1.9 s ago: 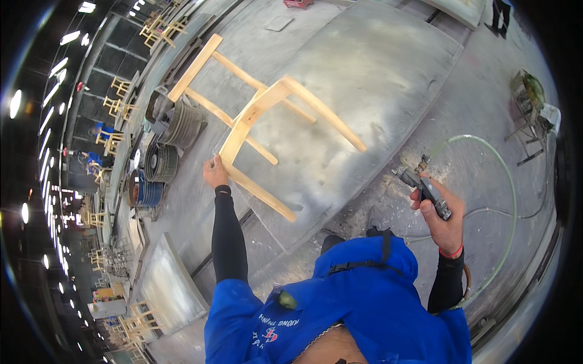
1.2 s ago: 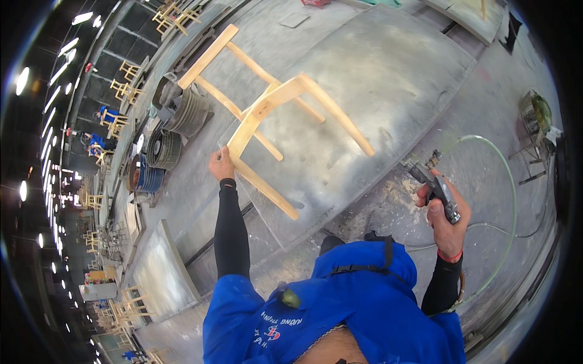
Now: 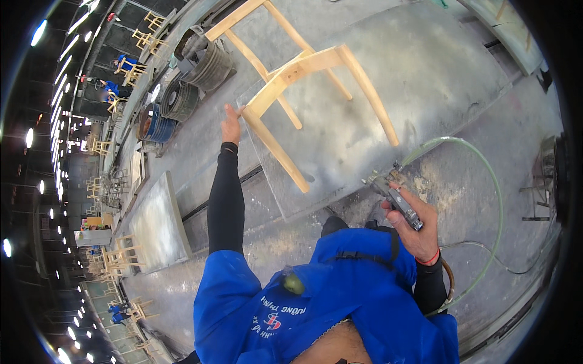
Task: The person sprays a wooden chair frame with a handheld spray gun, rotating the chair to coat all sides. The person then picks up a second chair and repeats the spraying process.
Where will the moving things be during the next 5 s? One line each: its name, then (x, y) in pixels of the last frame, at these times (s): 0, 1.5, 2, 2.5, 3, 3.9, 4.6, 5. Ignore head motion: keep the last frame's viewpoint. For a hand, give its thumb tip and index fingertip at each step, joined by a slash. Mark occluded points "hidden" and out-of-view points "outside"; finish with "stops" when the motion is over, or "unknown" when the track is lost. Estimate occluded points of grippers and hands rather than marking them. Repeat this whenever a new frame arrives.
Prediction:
light wooden chair frame: (291, 71) (298, 68) (319, 79) (341, 104) (331, 80) (322, 76) (326, 75) (326, 74)
metal spray gun with hose: (394, 197) (355, 171) (358, 141) (395, 159) (416, 141) hidden hidden (549, 116)
left hand: (227, 105)/(242, 108) (277, 116)/(269, 107) (315, 153)/(307, 142) (331, 178)/(326, 164) (289, 120)/(276, 112) (330, 144)/(324, 140) (335, 141)/(327, 134) (331, 141)/(327, 134)
right hand: (386, 216)/(393, 184) (350, 177)/(357, 164) (351, 155)/(358, 132) (386, 167)/(396, 150) (404, 151)/(418, 132) unknown

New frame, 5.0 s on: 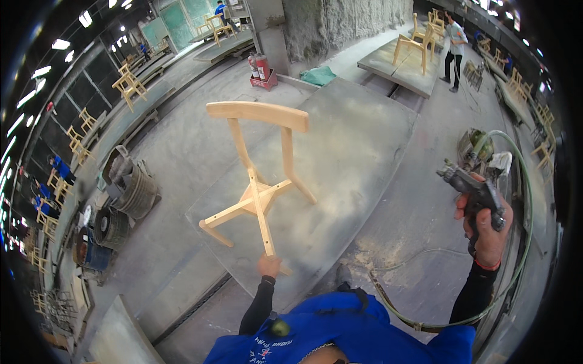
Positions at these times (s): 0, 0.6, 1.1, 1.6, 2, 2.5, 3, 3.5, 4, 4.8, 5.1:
metal spray gun with hose: (474, 189) (434, 180) (418, 193) (395, 219) (401, 247) (372, 258) (370, 261) (355, 311) (350, 328) (342, 325) (340, 326)
left hand: (278, 260)/(272, 254) (262, 266)/(260, 265) (257, 256)/(255, 254) (252, 243)/(248, 238) (234, 232)/(231, 230) (226, 233)/(226, 232) (230, 229)/(228, 230) (234, 220)/(228, 221) (227, 210)/(230, 217) (228, 206)/(232, 212) (228, 206)/(232, 210)
right hand: (487, 214)/(474, 176) (445, 194)/(430, 163) (422, 208)/(414, 179) (393, 228)/(392, 213) (397, 254)/(400, 240) (374, 268)/(369, 251) (370, 272)/(367, 254) (353, 324)/(353, 303) (345, 336)/(345, 321) (337, 338)/(342, 319) (336, 338)/(339, 320)

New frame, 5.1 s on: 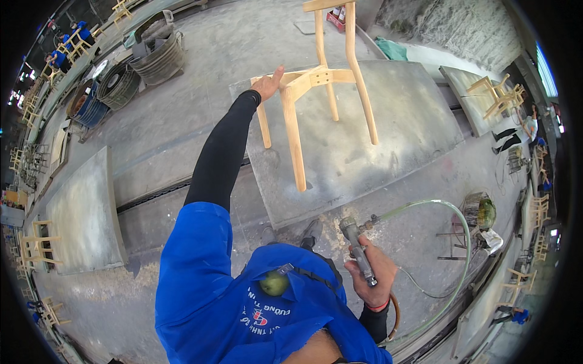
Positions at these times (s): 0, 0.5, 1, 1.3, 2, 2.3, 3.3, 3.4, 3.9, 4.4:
light wooden chair frame: (316, 76) (320, 76) (321, 76) (320, 77) (330, 75) (330, 74) (325, 75) (326, 76) (329, 74) (334, 74)
metal spray gun with hose: (357, 248) (325, 262) (318, 255) (333, 247) (394, 219) (388, 223) (330, 155) (329, 141) (317, 159) (345, 170)
left hand: (283, 67)/(274, 83) (287, 70)/(285, 87) (293, 70)/(286, 83) (294, 73)/(284, 83) (277, 73)/(264, 80) (273, 72)/(262, 82) (270, 80)/(263, 86) (272, 80)/(265, 87) (277, 79)/(270, 84) (284, 80)/(279, 82)
right hand: (342, 264)/(362, 237) (316, 273)/(328, 247) (314, 265)/(325, 243) (322, 259)/(337, 234) (395, 226)/(388, 214) (385, 224)/(379, 219) (328, 155)/(325, 151) (327, 141)/(323, 136) (313, 160)/(312, 161) (342, 171)/(345, 167)

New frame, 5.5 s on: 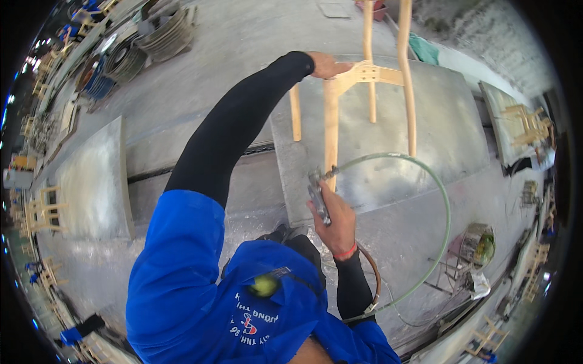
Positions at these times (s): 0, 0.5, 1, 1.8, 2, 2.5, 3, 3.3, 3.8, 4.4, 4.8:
light wooden chair frame: (364, 73) (462, 111) (493, 128) (521, 137) (501, 129) (428, 154) (446, 136) stops
metal spray gun with hose: (319, 196) (405, 231) (422, 205) (453, 210) (438, 222) (427, 245) (442, 271) (473, 286) (509, 308) (511, 296) (506, 279)
left hand: (354, 69)/(329, 72) (328, 79)/(306, 78) (311, 75)/(297, 76) (332, 109)/(319, 103) (345, 125)/(334, 113) (352, 197)/(354, 177) (332, 116)/(335, 100) (316, 195)/(312, 190) (303, 180)/(302, 180) (309, 208)/(306, 206) (390, 171)/(389, 153)
right hand: (313, 205)/(322, 182) (393, 233)/(412, 221) (415, 222)/(430, 200) (444, 217)/(458, 203) (431, 224)/(442, 212) (421, 246)/(431, 241) (438, 271)/(445, 265) (471, 296)/(473, 279) (499, 335)/(507, 303) (503, 310)/(511, 283) (504, 280)/(507, 269)

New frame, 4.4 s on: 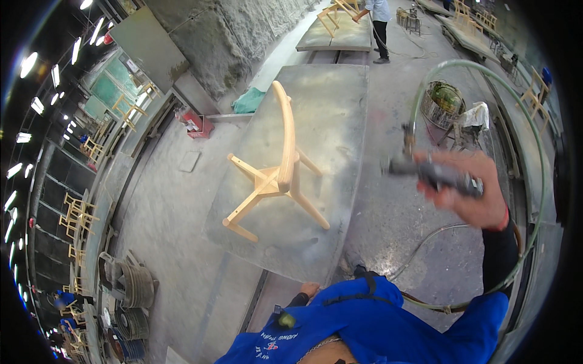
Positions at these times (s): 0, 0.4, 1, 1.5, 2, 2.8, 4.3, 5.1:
light wooden chair frame: (269, 181) (269, 181) (268, 205) (245, 191) (249, 186) (253, 185) (253, 180) (252, 164)
metal spray gun with hose: (433, 173) (435, 140) (390, 243) (380, 234) (363, 236) (369, 243) (364, 243) (395, 162)
left hand: (319, 285)/(319, 286) (305, 219)/(292, 211) (318, 213)/(309, 205) (193, 173)/(192, 176) (191, 164)/(187, 166) (201, 158)/(197, 161) (189, 165)/(185, 168) (191, 151)/(188, 157)
right hand: (434, 209)/(420, 160) (431, 148)/(425, 132) (392, 245)/(386, 241) (378, 242)/(374, 230) (361, 249)/(359, 229) (367, 255)/(365, 234) (361, 254)/(363, 233) (396, 171)/(390, 157)

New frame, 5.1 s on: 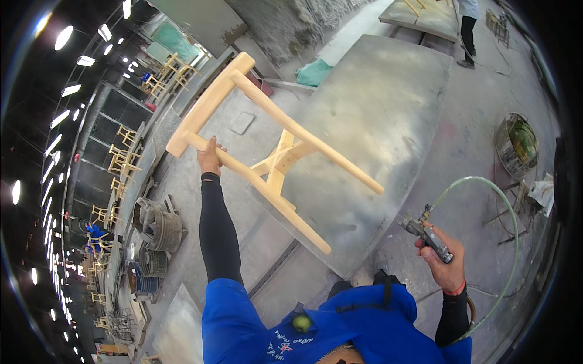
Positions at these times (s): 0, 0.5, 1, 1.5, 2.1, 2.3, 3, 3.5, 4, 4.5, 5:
light wooden chair frame: (282, 159) (285, 158) (284, 161) (285, 161) (287, 160) (286, 160) (291, 166) (287, 164) (291, 158) (291, 151) (296, 132)
metal spray gun with hose: (427, 237) (433, 221) (391, 206) (414, 178) (301, 242) (259, 258) (444, 198) (409, 197) (367, 179) (387, 188) (427, 215)
left hand: (213, 137)/(211, 142) (224, 140)/(219, 140) (226, 135)/(221, 139) (230, 134)/(225, 136) (239, 134)/(233, 136) (240, 134)/(233, 135) (234, 141)/(228, 141) (215, 147)/(211, 148) (220, 138)/(215, 139) (221, 134)/(215, 136) (226, 126)/(219, 132)
right hand: (421, 252)/(426, 225) (432, 243)/(436, 206) (391, 246)/(397, 181) (413, 211)/(418, 154) (302, 270)/(297, 228) (267, 276)/(243, 244) (437, 215)/(449, 176) (403, 203)/(410, 185) (360, 187)/(367, 169) (381, 192)/(388, 183) (421, 216)/(425, 214)

